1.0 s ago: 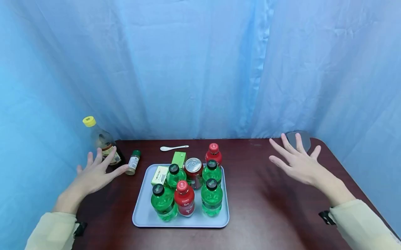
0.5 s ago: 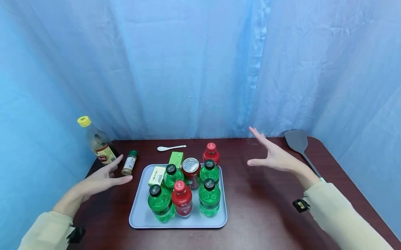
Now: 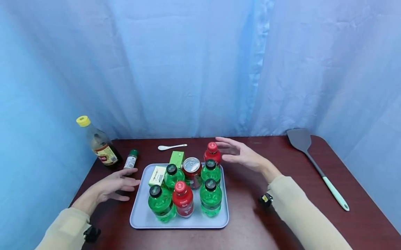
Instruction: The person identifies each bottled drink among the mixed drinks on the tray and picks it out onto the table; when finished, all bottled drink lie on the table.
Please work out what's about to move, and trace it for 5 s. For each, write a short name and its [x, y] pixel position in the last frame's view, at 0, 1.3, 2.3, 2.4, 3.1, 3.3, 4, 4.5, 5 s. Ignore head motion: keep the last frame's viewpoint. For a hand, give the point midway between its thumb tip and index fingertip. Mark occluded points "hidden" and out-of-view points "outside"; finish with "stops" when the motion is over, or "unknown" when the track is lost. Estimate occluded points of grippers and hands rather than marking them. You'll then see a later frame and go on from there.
red drink bottle: [212, 156] [212, 156] [211, 155] [211, 154] [232, 147] [238, 147] stops
right hand: [223, 148] [214, 153] [213, 151] [213, 150] [235, 137] [242, 137] stops

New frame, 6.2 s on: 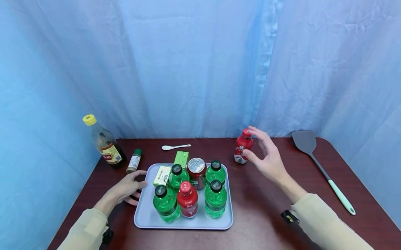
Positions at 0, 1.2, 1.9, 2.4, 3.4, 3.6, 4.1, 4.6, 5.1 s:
green soda bottle with black cap: [216, 174] [216, 174] [215, 174] [216, 174] [234, 173] [238, 172] [258, 159] [271, 148] [272, 147]
right hand: [249, 141] [219, 172] [219, 172] [219, 172] [239, 167] [244, 165] [263, 152] [277, 139] [277, 138]

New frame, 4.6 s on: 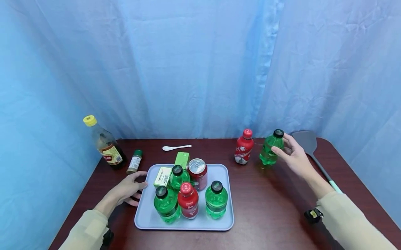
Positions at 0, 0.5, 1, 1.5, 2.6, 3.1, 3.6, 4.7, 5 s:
right hand: [278, 140] [278, 139] [278, 139] [277, 140] [266, 158] [233, 184] [218, 195] stops

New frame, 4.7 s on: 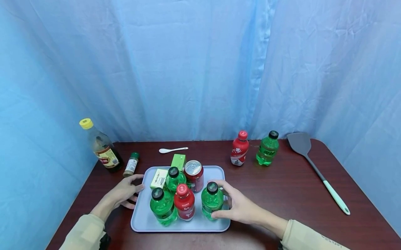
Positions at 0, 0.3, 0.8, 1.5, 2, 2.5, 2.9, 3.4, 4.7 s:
green soda bottle with black cap: [212, 202] [212, 202] [216, 200] [254, 172] [284, 161] [294, 157] stops
right hand: [213, 195] [213, 196] [217, 194] [258, 168] [289, 159] [299, 152] [300, 150] [301, 151] [303, 144]

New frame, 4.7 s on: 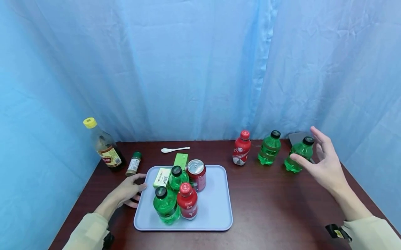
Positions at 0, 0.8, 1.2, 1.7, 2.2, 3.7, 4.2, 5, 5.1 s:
red drink bottle: [187, 201] [187, 201] [187, 201] [187, 201] [187, 201] [199, 195] [222, 177] [246, 160] [247, 160]
right hand: [305, 144] [252, 167] [220, 185] [200, 195] [190, 202] [201, 194] [225, 176] [250, 158] [250, 159]

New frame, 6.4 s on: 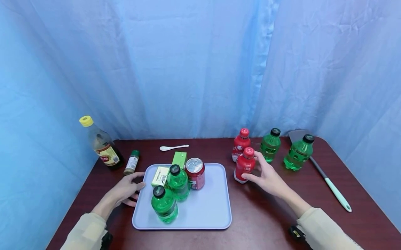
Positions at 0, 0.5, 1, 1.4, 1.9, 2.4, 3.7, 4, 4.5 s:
green soda bottle with black cap: [178, 183] [178, 183] [178, 183] [178, 183] [178, 183] [179, 186] [187, 201] [192, 201] [206, 199]
right hand: [248, 163] [250, 157] [232, 160] [199, 182] [180, 180] [180, 180] [184, 205] [190, 201] [207, 195]

